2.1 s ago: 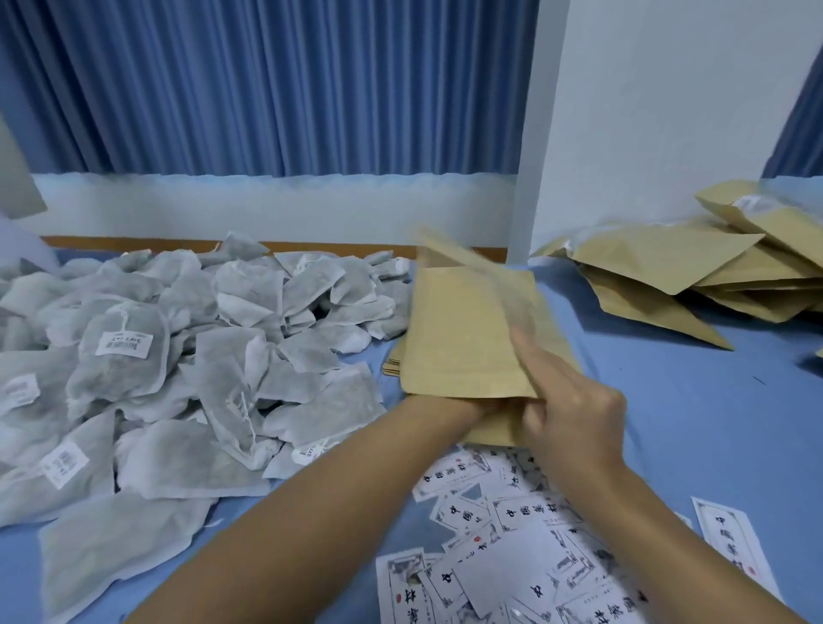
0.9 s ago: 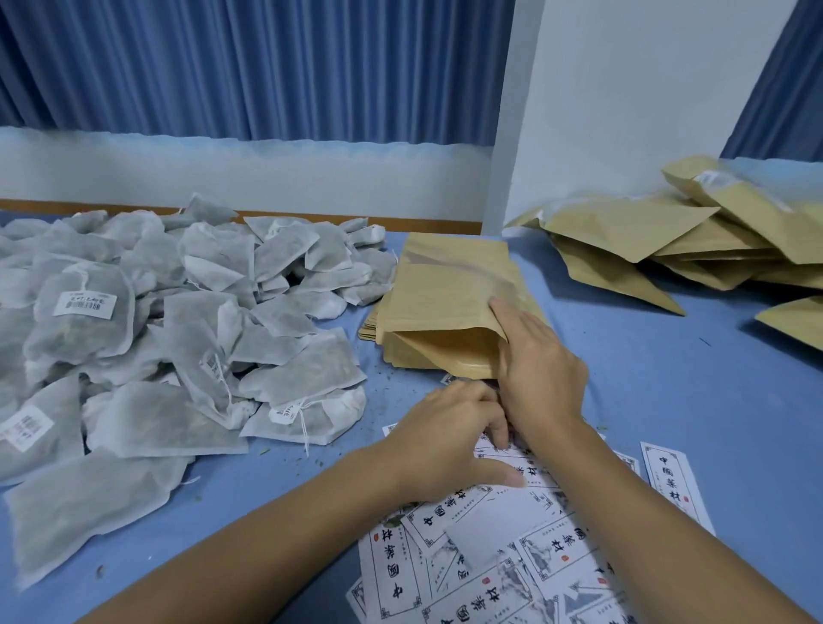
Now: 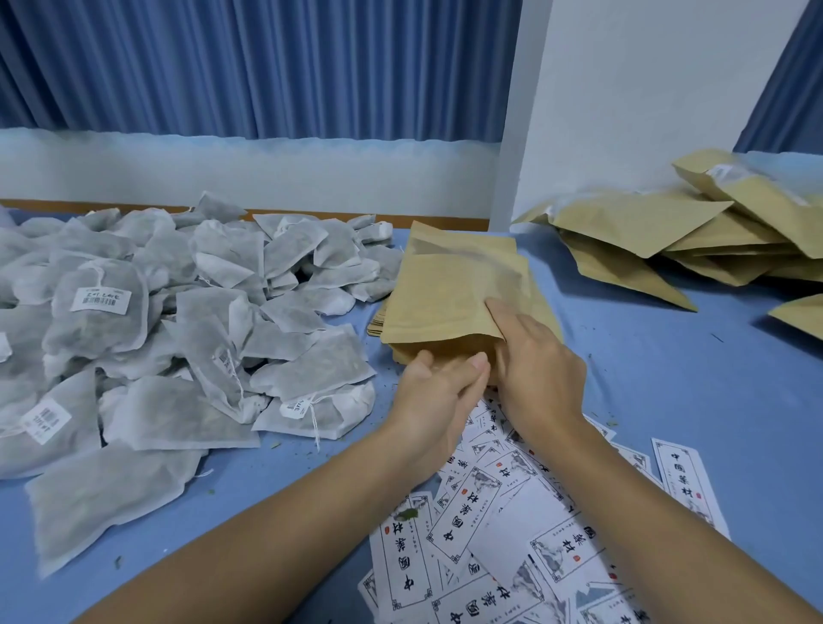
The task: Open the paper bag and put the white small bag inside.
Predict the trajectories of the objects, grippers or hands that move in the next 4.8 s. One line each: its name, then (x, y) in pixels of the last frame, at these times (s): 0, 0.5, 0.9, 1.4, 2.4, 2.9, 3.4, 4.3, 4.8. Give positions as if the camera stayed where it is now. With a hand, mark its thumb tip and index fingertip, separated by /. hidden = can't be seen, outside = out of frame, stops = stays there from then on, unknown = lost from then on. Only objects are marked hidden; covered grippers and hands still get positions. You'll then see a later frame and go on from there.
brown paper bag: (453, 293) (453, 302) (456, 294) (458, 294) (446, 304) (434, 319) (455, 303) (449, 291) (431, 308)
white sachet: (319, 412) (319, 412) (294, 401) (478, 394) hidden hidden hidden hidden hidden
white sachet: (316, 365) (316, 365) (331, 351) (361, 352) (361, 352) (361, 352) (364, 342) (462, 371) hidden
left hand: (483, 356)/(471, 341) (404, 389)/(399, 373) (353, 409)/(386, 341) (457, 409)/(485, 368) (456, 344)/(454, 340) (463, 363)/(468, 356) (384, 370)/(379, 345) (448, 403)/(477, 368) (444, 347)/(439, 340)
right hand: (506, 340)/(493, 301) (525, 348)/(505, 310) (517, 338)/(505, 313) (507, 343)/(496, 309) (493, 350)/(461, 318) (496, 387)/(469, 356) (533, 359)/(502, 331) (509, 345)/(491, 319) (497, 365)/(463, 327)

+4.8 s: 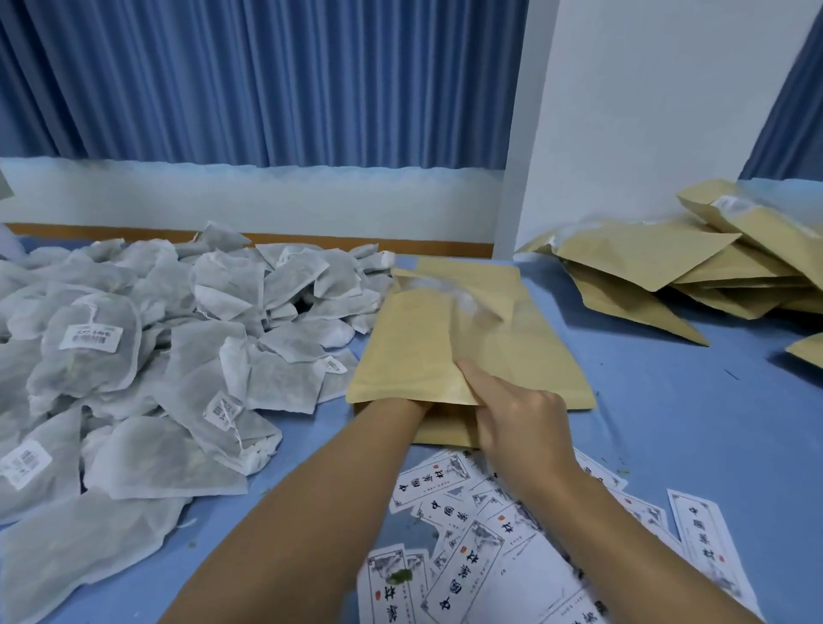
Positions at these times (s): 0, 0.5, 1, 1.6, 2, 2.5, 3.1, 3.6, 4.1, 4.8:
brown paper bag: (431, 345) (429, 342) (445, 339) (446, 326) (445, 331) (422, 335) (426, 343) (436, 344) (435, 319) (438, 317)
white sachet: (283, 382) (283, 382) (257, 362) (424, 383) (468, 423) hidden hidden hidden hidden hidden
white sachet: (337, 373) (337, 373) (337, 373) (358, 377) (337, 424) (337, 424) (337, 424) (374, 403) (429, 390) hidden
left hand: (445, 383)/(440, 375) (468, 404)/(472, 412) (337, 376)/(312, 337) (420, 419)/(436, 352) (414, 437)/(452, 402) unknown
right hand: (499, 406)/(463, 365) (503, 418)/(473, 381) (522, 410)/(500, 350) (527, 409)/(507, 359) (521, 407)/(500, 355) (508, 412)/(465, 348) (515, 407)/(479, 348) (527, 405)/(494, 353) (521, 400)/(497, 353) (513, 395)/(484, 329)

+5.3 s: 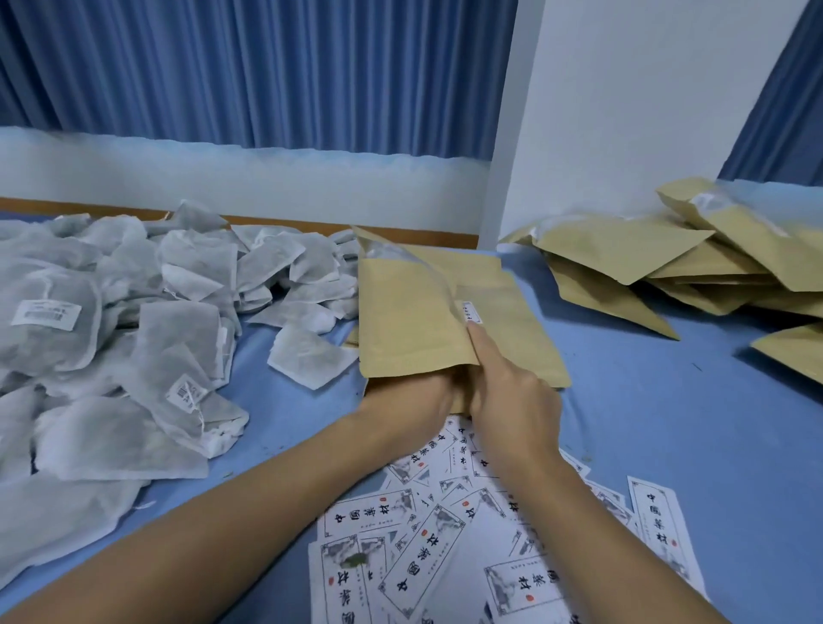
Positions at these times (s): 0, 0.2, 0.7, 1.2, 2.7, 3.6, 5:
brown paper bag: (418, 315) (416, 314) (415, 321) (415, 307) (411, 329) (420, 345) (388, 347)
white sachet: (310, 355) (310, 355) (310, 312) (421, 391) hidden hidden hidden
left hand: (452, 388)/(456, 393) (396, 382)/(402, 386) (318, 326)/(305, 309) (409, 423)/(450, 392) (367, 309)/(431, 337) (386, 362)/(401, 364) (424, 381)/(429, 384)
right hand: (493, 389)/(468, 313) (490, 384)/(473, 322) (493, 382)/(478, 331) (479, 380)/(469, 333) (468, 375)/(416, 346) (491, 365)/(480, 360) (444, 384)/(440, 384)

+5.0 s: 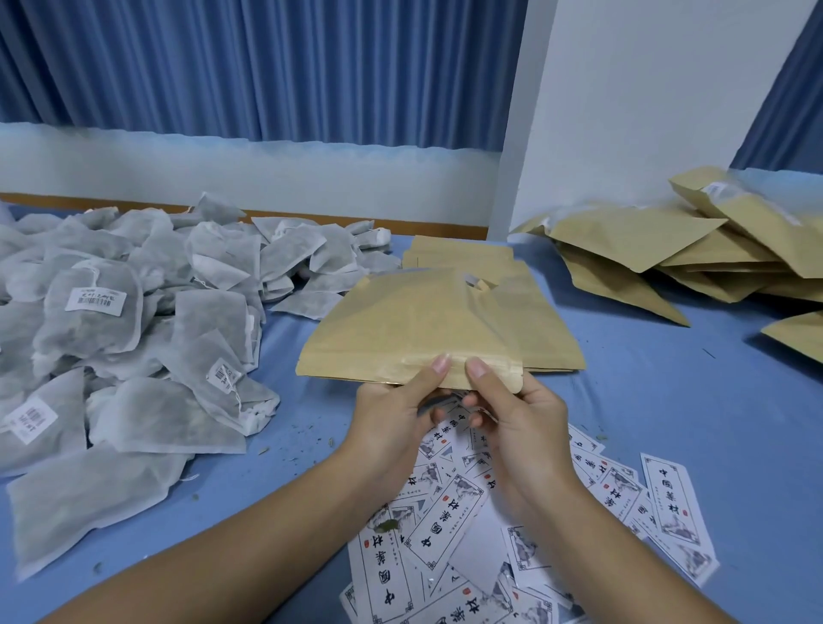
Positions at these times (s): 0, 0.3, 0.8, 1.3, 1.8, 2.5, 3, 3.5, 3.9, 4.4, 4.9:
brown paper bag: (414, 331) (415, 332) (427, 331) (436, 333) (459, 328) (474, 327) (490, 320) (496, 321) (495, 323) (490, 324) (472, 324)
left hand: (449, 362)/(453, 366) (452, 365)/(453, 372) (436, 351)/(433, 355) (458, 367)/(451, 372) (427, 350)/(421, 352) (445, 367)/(445, 368) (424, 354)/(441, 371) (443, 366)/(439, 376) (446, 370)/(449, 371) (438, 370)/(437, 376) (444, 365)/(434, 363)
right hand: (468, 365)/(464, 366) (467, 367)/(463, 366) (476, 363)/(473, 365) (460, 367)/(459, 362) (483, 357)/(486, 358) (462, 365)/(471, 381) (475, 353)/(484, 372) (452, 364)/(462, 384) (454, 362)/(453, 383) (461, 359)/(459, 375) (465, 352)/(463, 366)

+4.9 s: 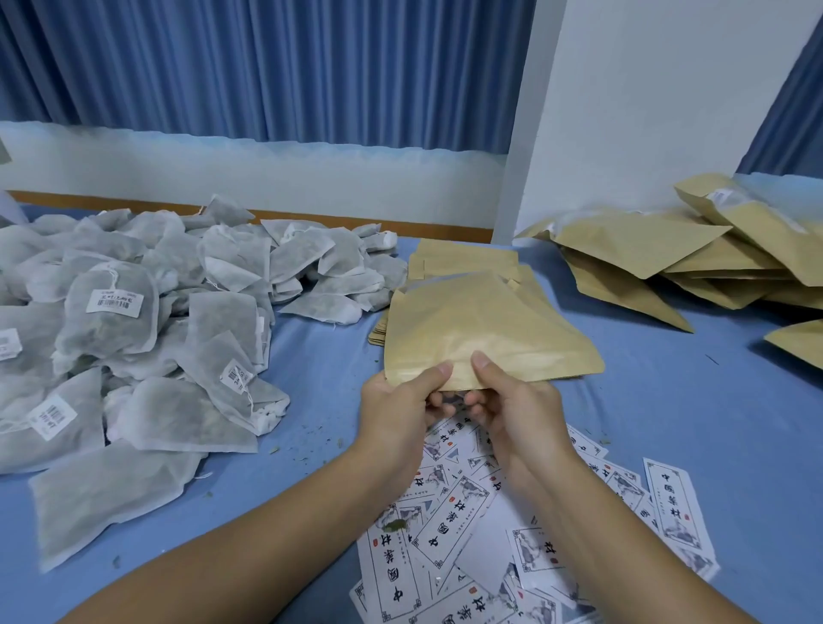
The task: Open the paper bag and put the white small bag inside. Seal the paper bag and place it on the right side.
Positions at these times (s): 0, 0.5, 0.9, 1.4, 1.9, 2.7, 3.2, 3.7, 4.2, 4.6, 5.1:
brown paper bag: (481, 331) (458, 332) (483, 325) (554, 294) (662, 214) (642, 217) stops
brown paper bag with label: hidden hidden hidden hidden (474, 323) (474, 315) (473, 321) (474, 321) (477, 331) (480, 337) (480, 344)
left hand: (451, 369)/(441, 367) (472, 362)/(463, 382) (448, 336)/(477, 368) (506, 304)/(512, 291) (566, 309)/(545, 286) (482, 369)/(473, 364) (464, 387)/(458, 365) (447, 368)/(453, 370) (475, 352)/(453, 379) (470, 365)/(481, 380) (473, 368)/(481, 384)
right hand: (472, 357)/(470, 370) (480, 365)/(475, 369) (535, 343)/(524, 354) (575, 340)/(577, 310) (610, 286)/(594, 292) (486, 360)/(483, 368) (484, 393)/(477, 357) (488, 371)/(492, 378) (492, 367)/(482, 378) (460, 404)/(457, 373) (465, 407)/(459, 379)

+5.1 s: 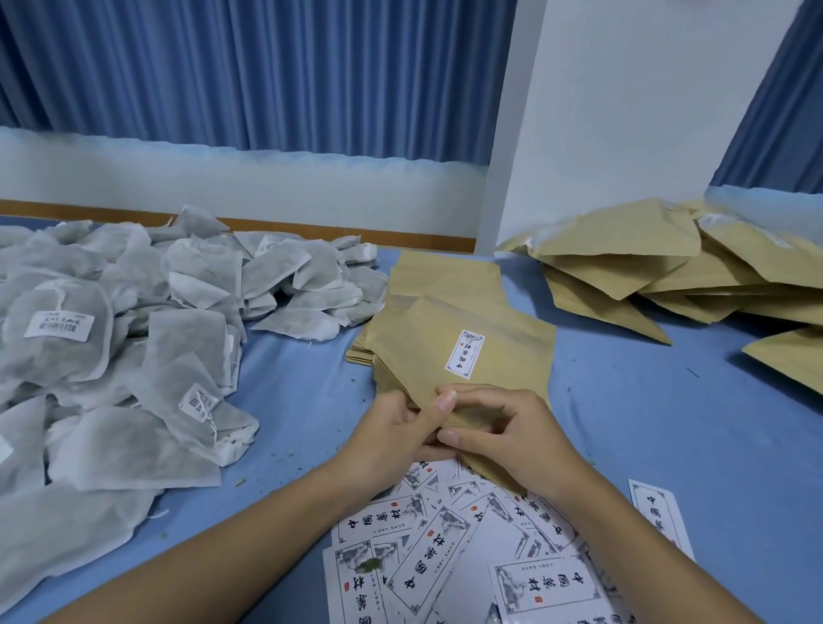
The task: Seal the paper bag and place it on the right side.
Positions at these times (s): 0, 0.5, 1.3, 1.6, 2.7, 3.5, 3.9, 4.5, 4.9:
brown paper bag with label: (460, 363) (463, 358) (471, 364) (471, 360) (450, 347) (425, 334) (422, 338) stops
left hand: (453, 390)/(462, 405) (446, 393)/(461, 408) (443, 393)/(450, 415) (437, 400)/(458, 412) (439, 413)/(455, 419) (438, 374)/(421, 354) (460, 356)/(464, 365) (489, 460)/(475, 444) (518, 575)/(486, 517)
right hand: (445, 431)/(439, 402) (459, 408)/(452, 412) (449, 418)/(454, 401) (452, 410)/(451, 412) (474, 416)/(456, 397) (511, 406)/(478, 334) (496, 377)/(480, 337) (493, 377)/(482, 357) (498, 376)/(494, 369)

